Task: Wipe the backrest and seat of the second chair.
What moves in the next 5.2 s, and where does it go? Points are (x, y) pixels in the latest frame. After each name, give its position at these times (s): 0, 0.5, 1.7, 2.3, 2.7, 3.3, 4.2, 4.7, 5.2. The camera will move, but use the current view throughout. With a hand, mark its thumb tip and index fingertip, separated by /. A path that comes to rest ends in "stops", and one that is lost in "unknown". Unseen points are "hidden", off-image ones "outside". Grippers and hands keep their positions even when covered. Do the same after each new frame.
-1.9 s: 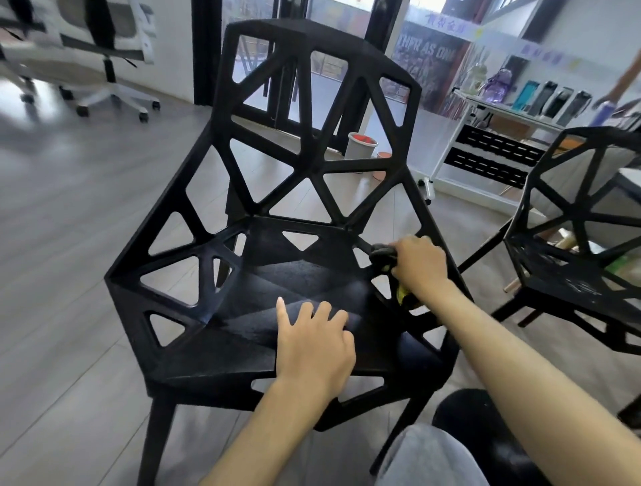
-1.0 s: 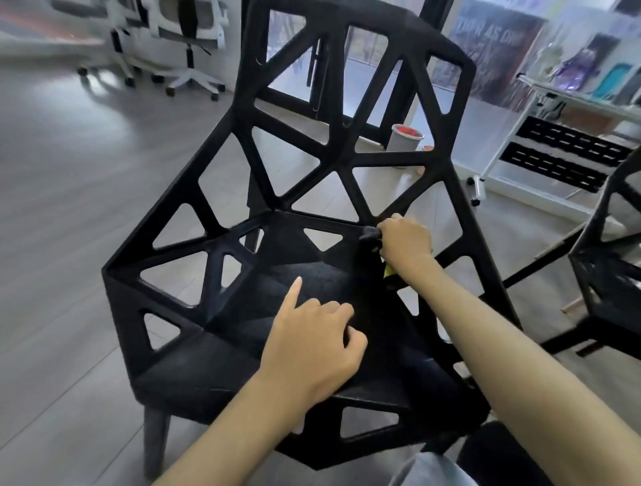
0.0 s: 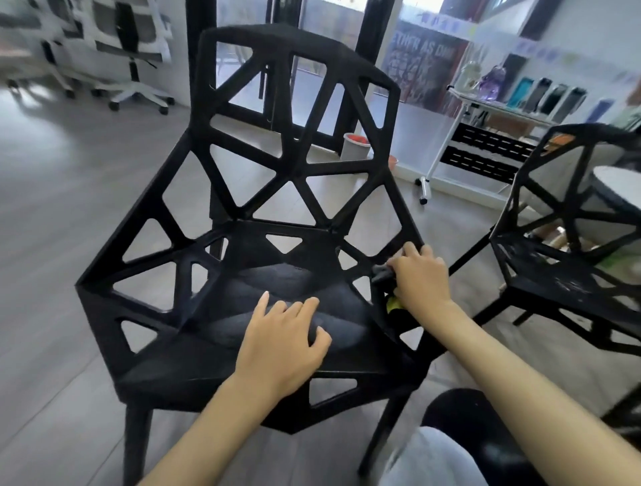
black geometric lattice chair: (275, 256) (275, 256) (261, 278) (267, 278) stops
dark grey and yellow cloth: (388, 286) (421, 290) (399, 276) (390, 240) (393, 275) (327, 251) (370, 213) (390, 292) (390, 296)
left hand: (319, 326)/(314, 302) (335, 328)/(314, 314) (266, 377)/(249, 394) (264, 381)/(253, 396) (259, 379)/(249, 394) (262, 386)/(254, 400) (272, 373)/(262, 389) (272, 362)/(271, 373) (272, 360)/(255, 393)
right hand: (403, 292)/(394, 277) (441, 296)/(418, 272) (418, 272)/(399, 249) (408, 233)/(396, 221) (412, 262)/(394, 256) (345, 242)/(336, 243) (384, 193)/(379, 189) (409, 282)/(396, 273) (416, 293)/(405, 279)

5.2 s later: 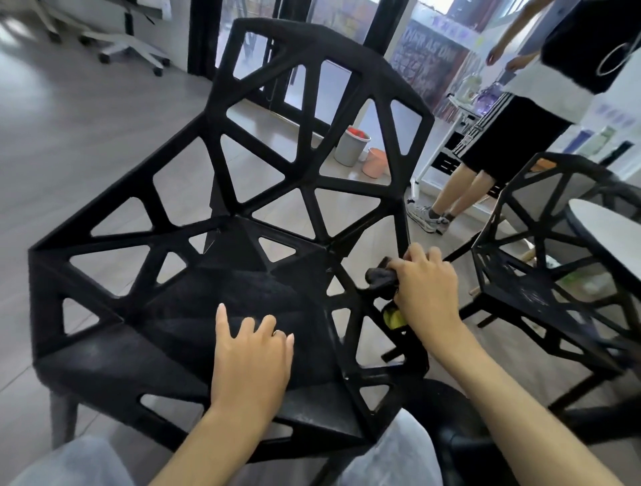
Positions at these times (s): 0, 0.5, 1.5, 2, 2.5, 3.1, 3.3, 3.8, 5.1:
dark grey and yellow cloth: (385, 291) (320, 255) (368, 224) (407, 217) (393, 147) (402, 113) (391, 91) (407, 148) (392, 175)
left hand: (280, 338)/(262, 365) (277, 347)/(261, 367) (281, 338)/(260, 363) (185, 154)/(156, 110) (208, 162)/(192, 112) (201, 164)/(190, 109) (200, 162)/(190, 106) (198, 163)/(188, 108) (201, 162)/(189, 113)
right hand: (407, 290)/(400, 277) (335, 250)/(330, 247) (381, 221)/(378, 211) (422, 216)/(415, 196) (411, 158)/(410, 127) (422, 123)/(422, 93) (406, 97)/(409, 72) (426, 156)/(425, 126) (410, 179)/(401, 153)

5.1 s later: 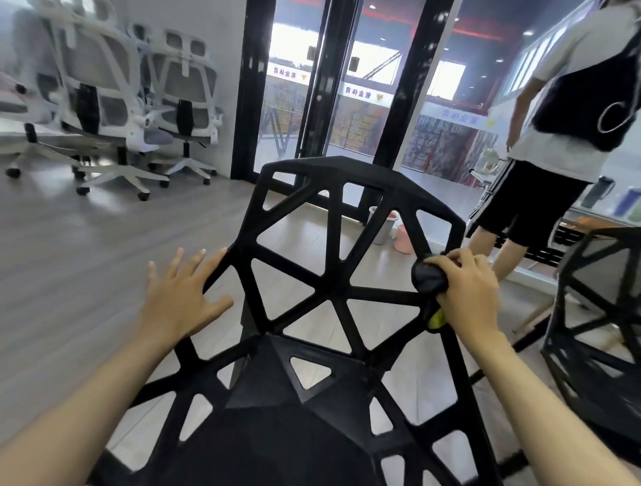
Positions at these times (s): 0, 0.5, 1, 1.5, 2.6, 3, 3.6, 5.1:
dark grey and yellow cloth: (430, 286) (348, 273) (345, 275) (417, 310) (354, 359) (345, 351) (405, 343) (343, 377)
right hand: (451, 289)/(436, 263) (365, 277)/(355, 257) (363, 280)/(356, 260) (431, 312)/(426, 290) (370, 364)/(360, 341) (364, 351)/(351, 334) (421, 340)/(415, 331) (359, 364)/(351, 355)

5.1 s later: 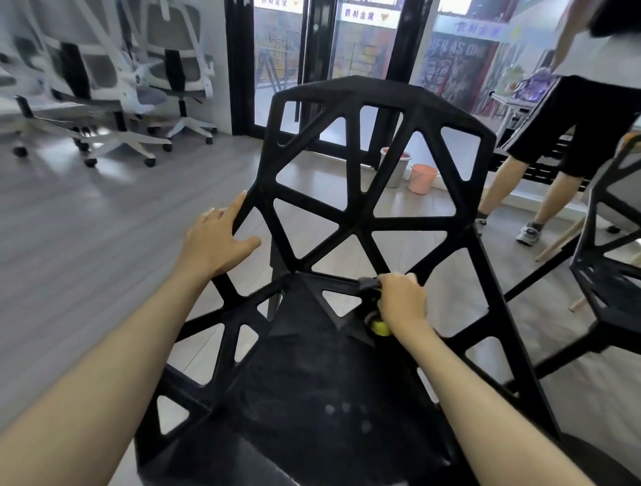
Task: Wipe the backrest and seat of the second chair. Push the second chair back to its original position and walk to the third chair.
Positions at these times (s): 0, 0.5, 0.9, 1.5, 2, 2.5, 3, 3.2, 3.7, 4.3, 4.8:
black geometric lattice chair: (335, 313) (335, 313) (335, 313) (335, 313) (352, 285) (350, 288) (349, 317) (348, 323) (341, 362) (336, 361) (394, 371)
dark grey and yellow cloth: (374, 303) (316, 308) (324, 423) hidden outside outside outside (302, 15) (294, 111) (291, 124) (301, 135)
left hand: (255, 237)/(241, 192) (254, 239)/(240, 193) (230, 300)/(202, 247) (355, 60)/(351, 113) outside outside outside/(340, 11) (370, 13)/(388, 32) (412, 97)/(436, 114) (414, 116)/(471, 110) (408, 116)/(459, 106)
right hand: (388, 289)/(379, 283) (333, 306)/(316, 292) (358, 444)/(326, 414) unknown

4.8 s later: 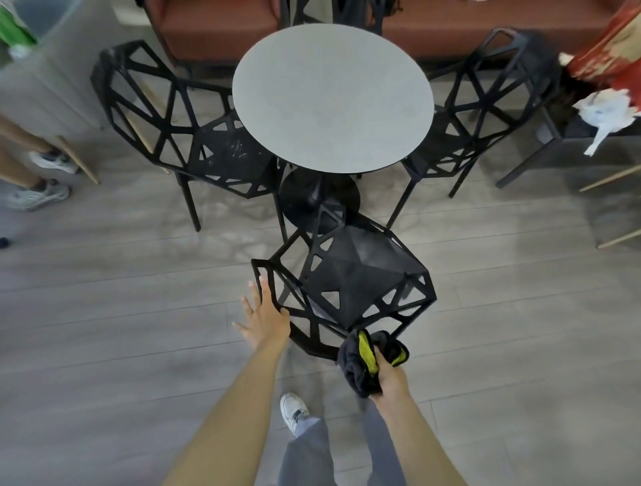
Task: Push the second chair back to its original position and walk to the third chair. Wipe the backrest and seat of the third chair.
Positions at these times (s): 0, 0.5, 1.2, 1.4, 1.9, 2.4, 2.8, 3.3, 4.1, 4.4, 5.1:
black geometric lattice chair: (340, 286) (356, 293) (352, 257) (359, 254) (379, 253) (379, 253) (379, 253) (379, 253) (379, 253) (379, 253) hidden
dark grey and yellow cloth: (369, 359) (427, 359) (468, 266) (457, 261) (319, 265) (212, 207) (169, 133) (133, 108) (105, 60) (96, 71) (131, 47)
left hand: (281, 311)/(260, 277) (339, 335)/(310, 310) (408, 297)/(364, 290) (397, 298)/(363, 284) (247, 282)/(240, 266) (137, 217)/(140, 211) (91, 143)/(97, 142) (68, 76)/(75, 72) (71, 39)/(97, 45) (57, 39)/(81, 43) (94, 28)/(93, 28)
right hand: (370, 349)/(366, 358) (425, 348)/(424, 356) (470, 253)/(469, 259) (459, 249)/(460, 250) (319, 250)/(327, 246) (207, 195)/(217, 190) (165, 119)/(174, 116) (138, 98)/(140, 92) (111, 60)/(108, 48) (95, 76)/(90, 62) (132, 47)/(139, 42)

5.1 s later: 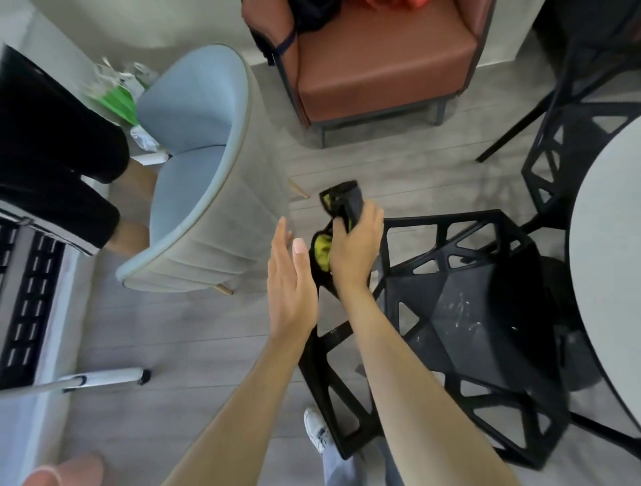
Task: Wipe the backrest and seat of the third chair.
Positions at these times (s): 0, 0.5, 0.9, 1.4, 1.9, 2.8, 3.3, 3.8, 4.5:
dark grey and yellow cloth: (335, 220) (349, 223) (351, 227) (371, 234) (374, 241) (331, 300) (359, 315) (358, 317) (333, 361)
left hand: (297, 241)/(281, 218) (313, 239)/(292, 218) (331, 243)/(312, 218) (337, 245)/(322, 222) (335, 244)/(321, 223) (303, 248)/(319, 227) stops
right hand: (337, 221)/(348, 209) (351, 226)/(364, 211) (351, 230)/(362, 218) (374, 233)/(383, 223) (382, 233)/(386, 228) (326, 315)/(327, 295) (366, 315)/(363, 306) (363, 315)/(361, 307) (318, 371)/(322, 352)

